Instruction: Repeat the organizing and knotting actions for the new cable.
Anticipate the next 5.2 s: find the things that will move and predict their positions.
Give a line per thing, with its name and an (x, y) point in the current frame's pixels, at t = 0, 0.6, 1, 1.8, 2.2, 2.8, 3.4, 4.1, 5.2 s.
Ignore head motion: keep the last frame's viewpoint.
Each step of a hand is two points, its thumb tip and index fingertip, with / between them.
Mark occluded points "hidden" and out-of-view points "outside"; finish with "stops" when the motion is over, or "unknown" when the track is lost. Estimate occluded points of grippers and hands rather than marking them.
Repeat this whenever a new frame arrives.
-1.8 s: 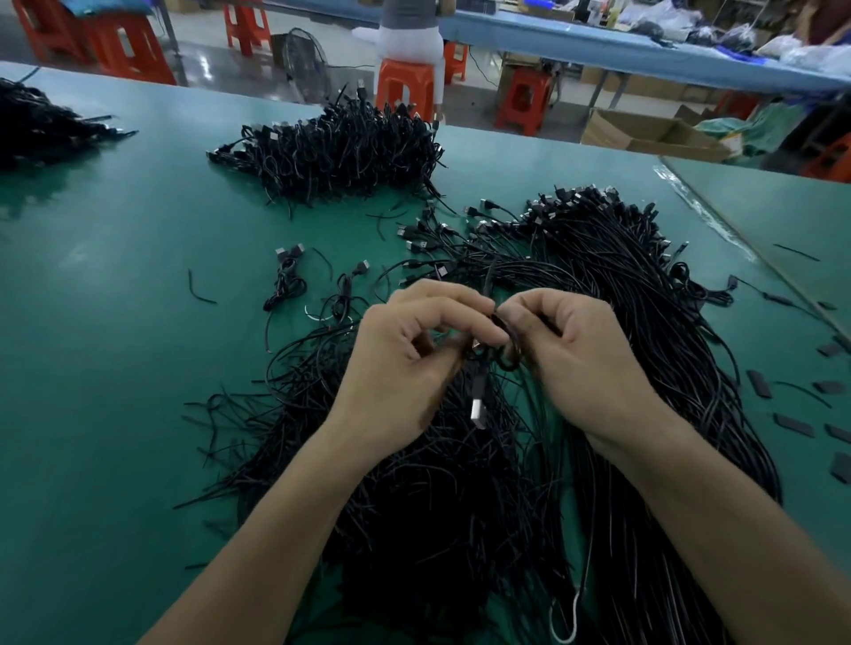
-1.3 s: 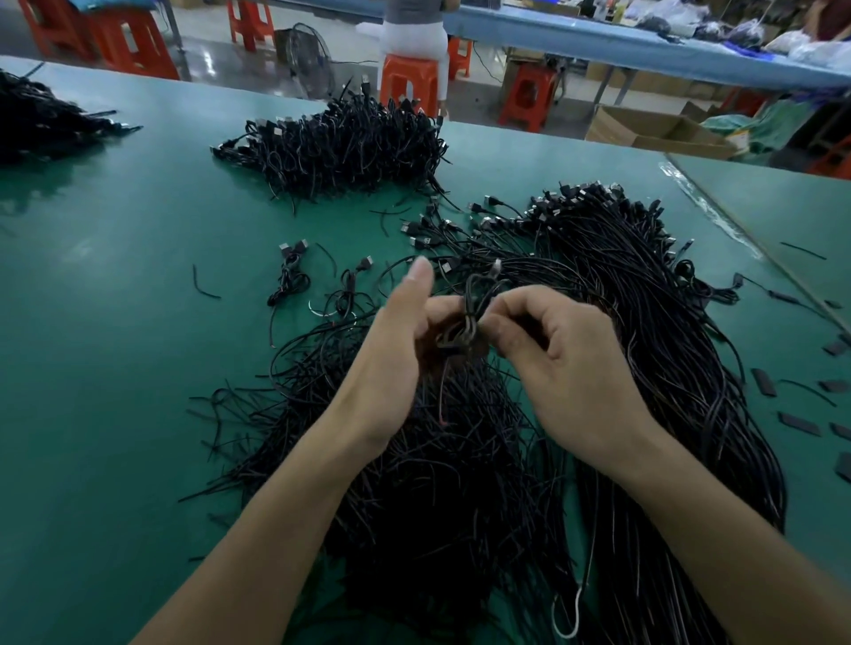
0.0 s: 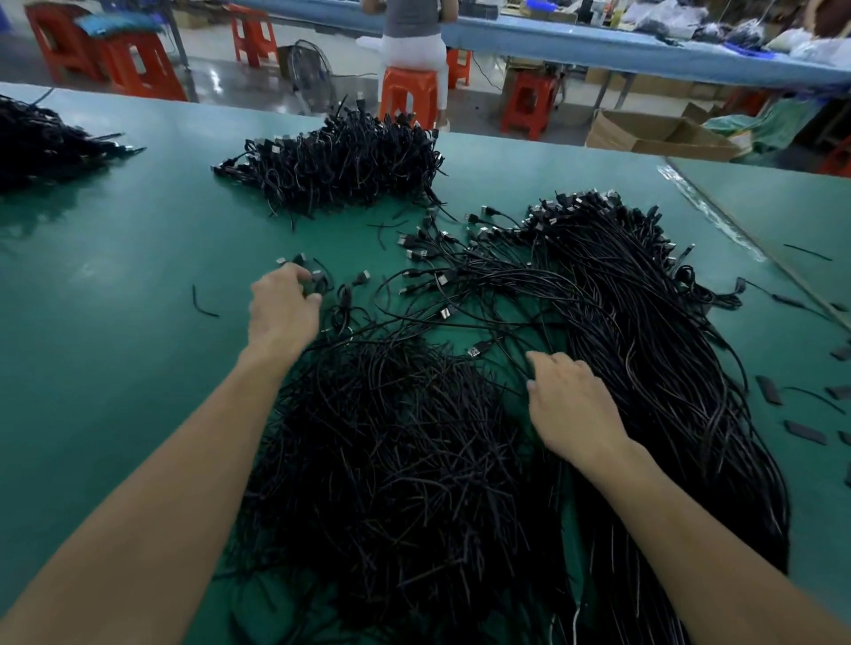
black USB cable: hidden (473, 315) (455, 265) (465, 337) (433, 381) (404, 373) (460, 381) (453, 392) (429, 359)
left hand: (316, 292)/(305, 273) (488, 326)/(509, 340) (366, 221)/(352, 266) (461, 317)/(456, 406) (414, 289)/(467, 291) (429, 292)/(479, 343) (474, 333)/(502, 406) (467, 326)/(495, 394) (423, 297)/(450, 385)
right hand: (529, 377)/(530, 353) (482, 328)/(466, 353) (603, 312)/(616, 351) (478, 298)/(468, 333) (434, 407)/(461, 441) (453, 351)/(440, 375) (468, 353)/(481, 363) (454, 383)/(459, 392) (454, 322)/(465, 338)

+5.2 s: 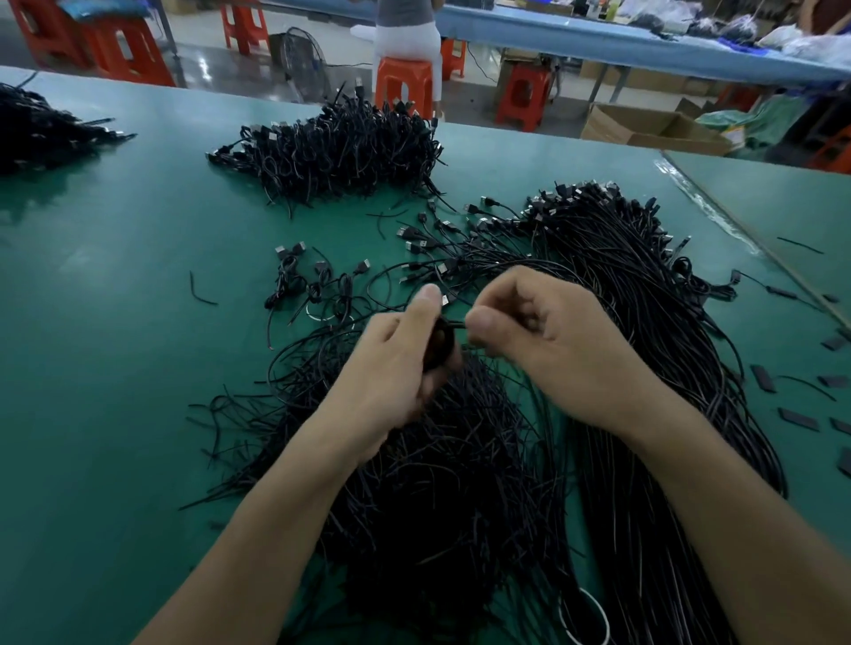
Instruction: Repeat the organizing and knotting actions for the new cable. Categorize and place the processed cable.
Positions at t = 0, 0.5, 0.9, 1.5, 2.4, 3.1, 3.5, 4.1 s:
black USB cable: (439, 343) (387, 309) (393, 315) (438, 342) (435, 390) (450, 399) (450, 400) (453, 383)
black twist tie: hidden hidden (475, 404) (417, 321) hidden (454, 351) hidden hidden
left hand: (432, 282)/(460, 370) (374, 263)/(383, 344) (379, 261)/(401, 345) (429, 278)/(479, 322) (454, 356)/(451, 381) (504, 463)/(510, 428) (503, 435)/(493, 436) (503, 407)/(503, 408)
right hand: (466, 306)/(474, 323) (471, 398)/(486, 408) (469, 398)/(483, 406) (451, 350)/(441, 355) (452, 371)/(448, 375) (454, 389)/(450, 396) (472, 405)/(451, 399) (471, 378)/(452, 371)

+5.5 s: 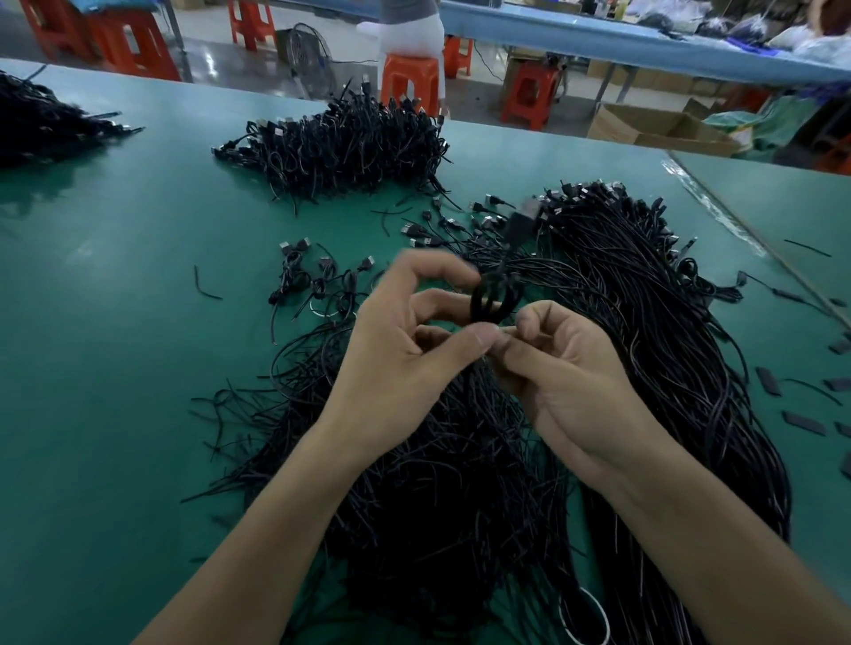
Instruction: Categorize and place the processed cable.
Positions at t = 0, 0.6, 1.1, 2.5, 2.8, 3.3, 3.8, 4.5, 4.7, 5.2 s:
black USB cable: (493, 303) (502, 305) (481, 337) (490, 302) (467, 350) (495, 328) (305, 228) (313, 258) stops
black USB cable: hidden hidden hidden hidden hidden hidden hidden hidden (524, 333) (492, 245)
black twist tie: (503, 330) (505, 329) (489, 331) (505, 303) (501, 321) (495, 349) hidden hidden hidden hidden
left hand: (494, 328)/(483, 277) (482, 334)/(508, 326) (493, 288)/(510, 350) (468, 305)/(534, 325) (490, 306)/(507, 359) (502, 366)/(492, 349) (306, 240)/(316, 260) (387, 281)/(396, 262) (443, 316)/(450, 269) (295, 154)/(324, 197)
right hand: (485, 337)/(528, 338) (509, 307)/(551, 320) (499, 338)/(522, 351) (510, 300)/(551, 339) (502, 351)/(516, 378) (491, 348)/(546, 364) (564, 373)/(560, 352) (547, 368)/(552, 376) (526, 336)/(519, 349) (681, 256)/(707, 315)

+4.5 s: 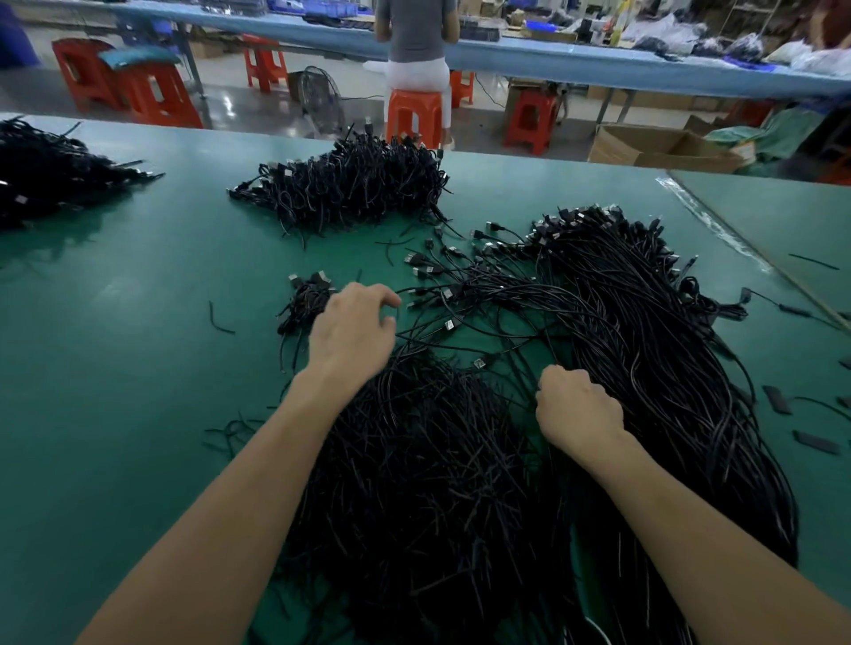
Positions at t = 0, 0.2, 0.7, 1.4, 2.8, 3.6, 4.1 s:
black USB cable: hidden (523, 360) (485, 278) (477, 346) (418, 376) (412, 370) (470, 410)
left hand: (389, 312)/(398, 293) (444, 344)/(450, 298) (299, 201)/(327, 238) (473, 322)/(462, 380) (440, 309)/(472, 364) (431, 305)/(457, 361) (477, 358)/(480, 412)
right hand: (550, 392)/(554, 401) (525, 363)/(518, 375) (667, 284)/(696, 341) (490, 345)/(486, 367) (457, 359)/(465, 406) (477, 335)/(466, 373) (461, 408)/(475, 425)

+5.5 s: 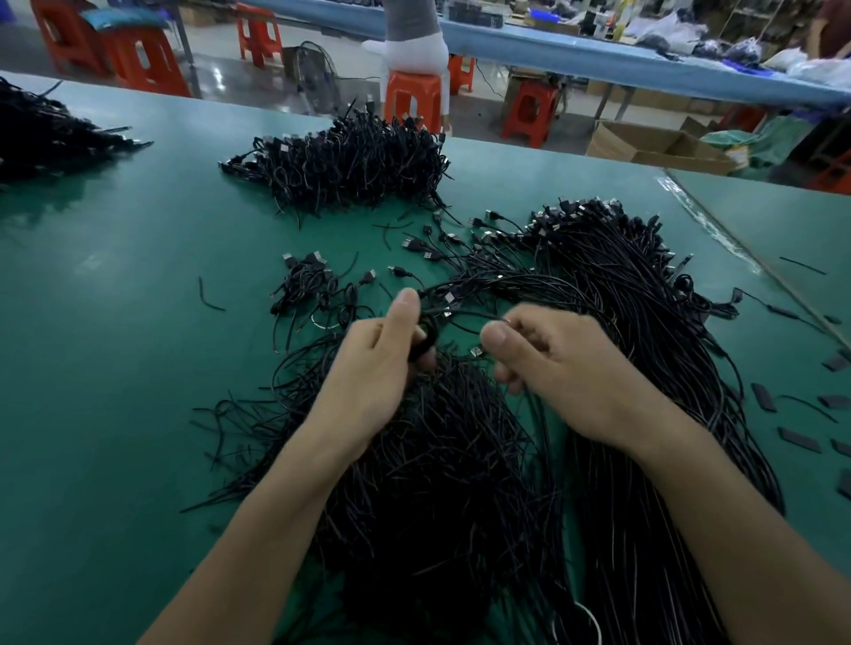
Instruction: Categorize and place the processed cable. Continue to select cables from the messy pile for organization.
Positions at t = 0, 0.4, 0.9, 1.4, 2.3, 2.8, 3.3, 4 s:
black USB cable: (424, 338) (398, 311) (413, 317) (459, 346) (437, 384) (446, 390) (449, 392) (456, 434)
black twist tie: hidden (477, 437) (543, 417) (429, 314) hidden hidden (455, 349) hidden
left hand: (409, 286)/(439, 366) (384, 276)/(410, 354) (397, 278)/(413, 349) (453, 304)/(466, 336) (456, 304)/(445, 386) (472, 351)/(514, 436) (467, 370)/(473, 408) (483, 419)/(543, 478)
right hand: (479, 329)/(487, 359) (469, 426)/(501, 444) (531, 402)/(545, 425) (475, 332)/(455, 330) (456, 374)/(457, 376) (458, 393)/(472, 399) (467, 383)/(474, 386) (468, 440)/(486, 443)

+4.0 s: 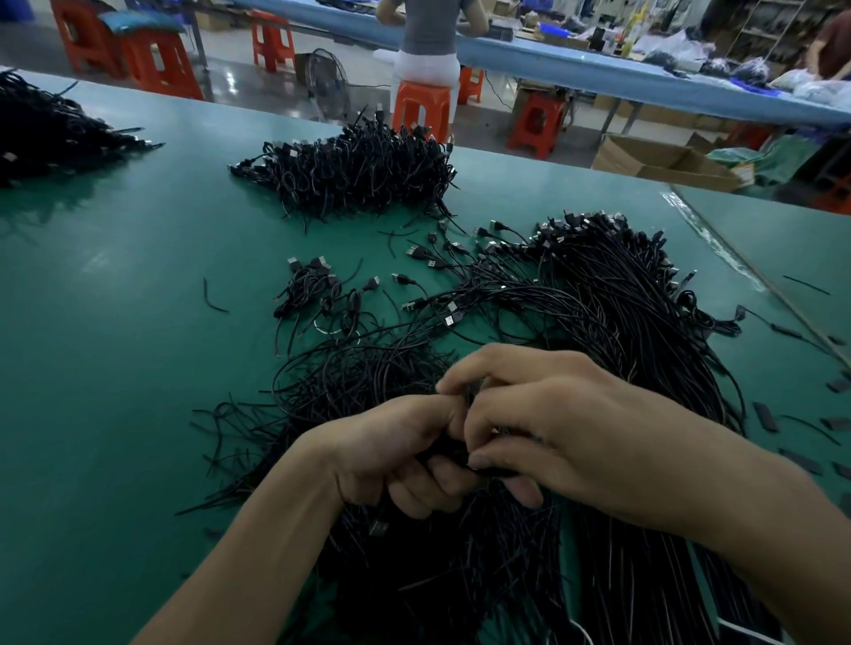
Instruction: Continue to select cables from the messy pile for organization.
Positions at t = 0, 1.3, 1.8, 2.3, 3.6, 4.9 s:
black USB cable: (455, 448) (454, 433) (494, 368) (485, 348) (475, 377) (490, 402)
black twist tie: hidden hidden (496, 360) (498, 347) (509, 366) (514, 377)
left hand: (482, 433)/(540, 495) (475, 419)/(481, 435) (497, 371)/(512, 362) (466, 340)/(500, 338) (479, 392)/(527, 362) (491, 387)/(523, 369)
right hand: (467, 454)/(484, 459) (479, 420)/(484, 417) (499, 358)/(519, 367) (492, 357)/(538, 376) (501, 351)/(562, 368) (501, 368)/(572, 388)

